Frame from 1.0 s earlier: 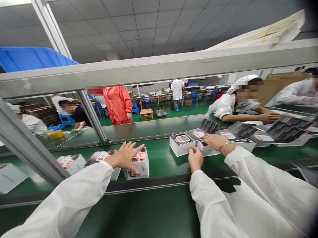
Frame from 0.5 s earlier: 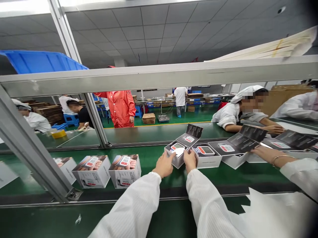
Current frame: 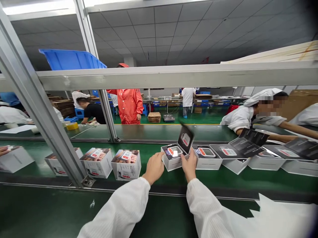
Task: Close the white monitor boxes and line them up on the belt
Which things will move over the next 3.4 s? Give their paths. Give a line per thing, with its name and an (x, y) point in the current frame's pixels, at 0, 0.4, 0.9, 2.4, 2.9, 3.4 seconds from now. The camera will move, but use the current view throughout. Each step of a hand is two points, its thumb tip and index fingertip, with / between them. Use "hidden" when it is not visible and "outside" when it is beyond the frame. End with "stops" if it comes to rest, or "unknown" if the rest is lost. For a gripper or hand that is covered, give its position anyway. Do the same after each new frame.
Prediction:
white monitor box: (172, 157) (167, 155) (153, 162) (113, 163) stops
white monitor box: (207, 157) (207, 157) (207, 157) (157, 167) (86, 167) (86, 167)
white monitor box: (237, 163) (237, 163) (237, 163) (237, 163) (193, 158) (188, 159)
left hand: (160, 162)/(166, 153) (160, 167)/(162, 149) (149, 167)/(157, 147) (154, 170)/(161, 147) (157, 170)/(158, 147) (180, 165)/(173, 141)

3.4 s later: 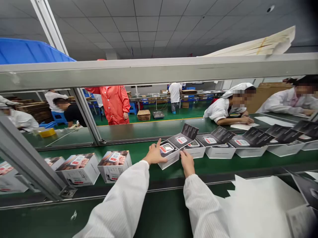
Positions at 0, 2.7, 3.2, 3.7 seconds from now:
white monitor box: (168, 155) (82, 172) stops
white monitor box: (195, 148) (151, 157) (136, 164) (128, 167)
white monitor box: (220, 151) (220, 151) (220, 151) (168, 155)
left hand: (167, 161)/(160, 138) (145, 166)/(154, 145) (136, 170)/(145, 148) (140, 163)/(142, 141)
right hand: (180, 150)/(177, 149) (204, 145)/(205, 149) (196, 145)/(196, 144) (180, 148)/(177, 143)

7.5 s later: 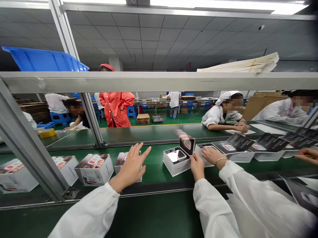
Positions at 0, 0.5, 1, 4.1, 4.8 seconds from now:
white monitor box: hidden (169, 162) (156, 168) (97, 169) (97, 169)
white monitor box: (239, 155) (239, 155) (239, 155) (180, 157) (172, 158)
left hand: (142, 165)/(151, 149) (161, 180)/(161, 157) (156, 174)/(162, 150) (155, 166)/(158, 147) (160, 172)/(162, 152)

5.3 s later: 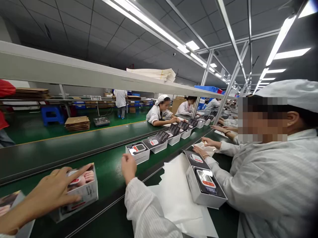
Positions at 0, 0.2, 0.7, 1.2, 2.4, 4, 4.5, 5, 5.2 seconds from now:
white monitor box: (77, 192) (71, 196) (16, 216) (16, 216) (16, 216) hidden hidden hidden hidden
white monitor box: (138, 153) (138, 153) (114, 160) (89, 177) (37, 214) hidden hidden hidden hidden
white monitor box: (159, 145) (159, 145) (159, 145) (159, 145) (124, 161) outside outside hidden hidden
white monitor box: hidden hidden hidden (154, 150) (154, 150) (154, 150) (154, 150) (78, 182) (59, 187)
left hand: (79, 185)/(91, 164) (70, 193)/(80, 167) (92, 183)/(96, 165) (89, 174)/(85, 154) (84, 198)/(97, 164) (13, 232)/(36, 185) outside/(1, 201) outside/(8, 183) (50, 202)/(54, 168)

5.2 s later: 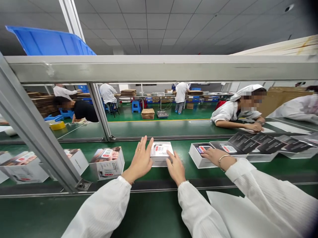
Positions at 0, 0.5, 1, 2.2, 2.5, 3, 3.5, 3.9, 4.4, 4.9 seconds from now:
white monitor box: (161, 153) (157, 158) (127, 159) (67, 161) stops
white monitor box: (204, 155) (204, 155) (204, 155) (177, 159) (168, 160) (167, 162) (118, 158) (107, 166) (70, 172) (70, 172)
white monitor box: (261, 155) (261, 155) (261, 155) (261, 155) (261, 155) (261, 155) (196, 156) (160, 157) (152, 157) (149, 165)
left hand: (149, 159)/(153, 139) (145, 164)/(154, 146) (123, 163)/(131, 144) (156, 170)/(154, 157) (151, 166)/(147, 151) (147, 166)/(156, 146) (121, 164)/(126, 142) (106, 169)/(120, 148) (137, 171)/(141, 147) (138, 170)/(149, 147)
right hand: (167, 159)/(166, 151) (181, 149)/(180, 151) (174, 166)/(172, 163) (170, 162)/(168, 153) (163, 163)/(163, 155) (174, 154)/(173, 153) unknown

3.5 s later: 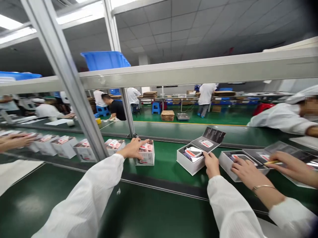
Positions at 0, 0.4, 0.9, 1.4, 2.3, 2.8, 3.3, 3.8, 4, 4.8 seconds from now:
white monitor box: (146, 152) (137, 157) (119, 155) stops
white monitor box: (209, 162) (181, 158) (174, 157) (173, 163) (131, 154) stops
white monitor box: (235, 165) (235, 165) (235, 165) (235, 165) (189, 159) (184, 163) (155, 161) (144, 159) stops
white monitor box: hidden (284, 168) (284, 168) (284, 168) (284, 168) (284, 168) (284, 168) (237, 163) (225, 162) (196, 164)
left hand: (144, 159)/(149, 140) (132, 161)/(143, 144) (158, 168)/(163, 146) (159, 168)/(170, 147) (177, 167)/(180, 147) (172, 170)/(183, 152) (149, 165)/(157, 148) (186, 179)/(194, 162) (188, 178)/(194, 161) (174, 178)/(181, 154)

